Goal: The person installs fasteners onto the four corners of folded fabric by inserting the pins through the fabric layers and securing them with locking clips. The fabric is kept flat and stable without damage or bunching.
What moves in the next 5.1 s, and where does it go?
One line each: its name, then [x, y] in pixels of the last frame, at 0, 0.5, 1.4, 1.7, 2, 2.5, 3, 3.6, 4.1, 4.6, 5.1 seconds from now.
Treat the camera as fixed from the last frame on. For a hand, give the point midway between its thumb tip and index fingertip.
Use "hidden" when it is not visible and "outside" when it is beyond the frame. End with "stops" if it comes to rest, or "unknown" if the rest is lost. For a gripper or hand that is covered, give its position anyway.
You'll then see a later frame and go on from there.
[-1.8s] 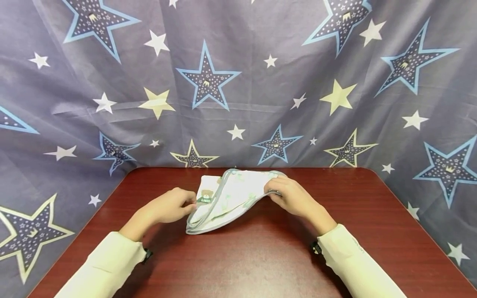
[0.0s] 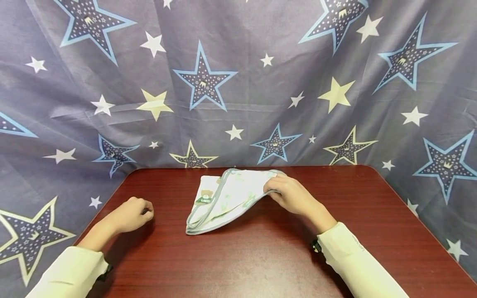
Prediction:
white bear-print fabric with grey trim: [233, 197] [233, 197] [233, 197] [234, 198] [236, 198] [237, 202] [238, 204] stops
small light blue fastener clip: hidden [163, 200] [204, 180] [221, 179] [234, 177] [248, 180] [256, 182] [256, 182] [257, 184] stops
left hand: [147, 215] [164, 201] [204, 181] [218, 178] [232, 176] [244, 179] [252, 182] stops

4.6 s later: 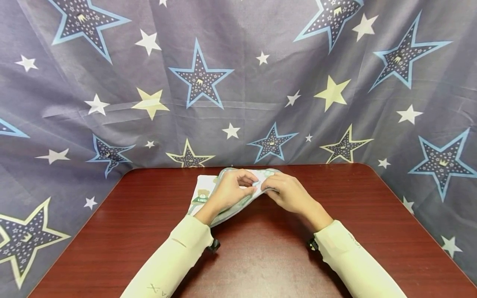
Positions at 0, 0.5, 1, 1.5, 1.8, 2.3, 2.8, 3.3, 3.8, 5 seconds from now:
white bear-print fabric with grey trim: [235, 205] [236, 205] [240, 185] [239, 190] [239, 195] [241, 198] [242, 201] [242, 201] [243, 202] [244, 206]
small light blue fastener clip: [256, 185] [256, 185] [260, 195] [265, 206] [268, 212] [270, 215] stops
left hand: [250, 184] [250, 184] [242, 205] [234, 216] [235, 224] [234, 229] [216, 185] [213, 181] [219, 186] [235, 192]
right hand: [258, 191] [258, 191] [260, 192] [268, 201] [276, 212] [283, 226] [268, 206] [251, 178] [248, 173] [251, 178]

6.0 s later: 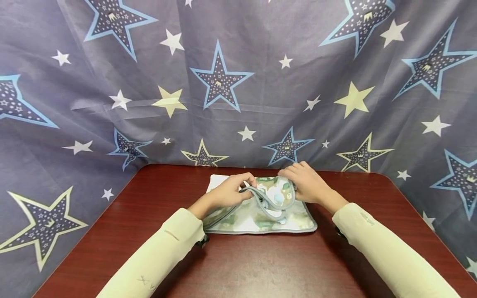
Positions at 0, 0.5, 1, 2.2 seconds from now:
left hand: [248, 191] [244, 190] [244, 203] [241, 228]
right hand: [276, 182] [276, 191] [288, 184] [291, 207]

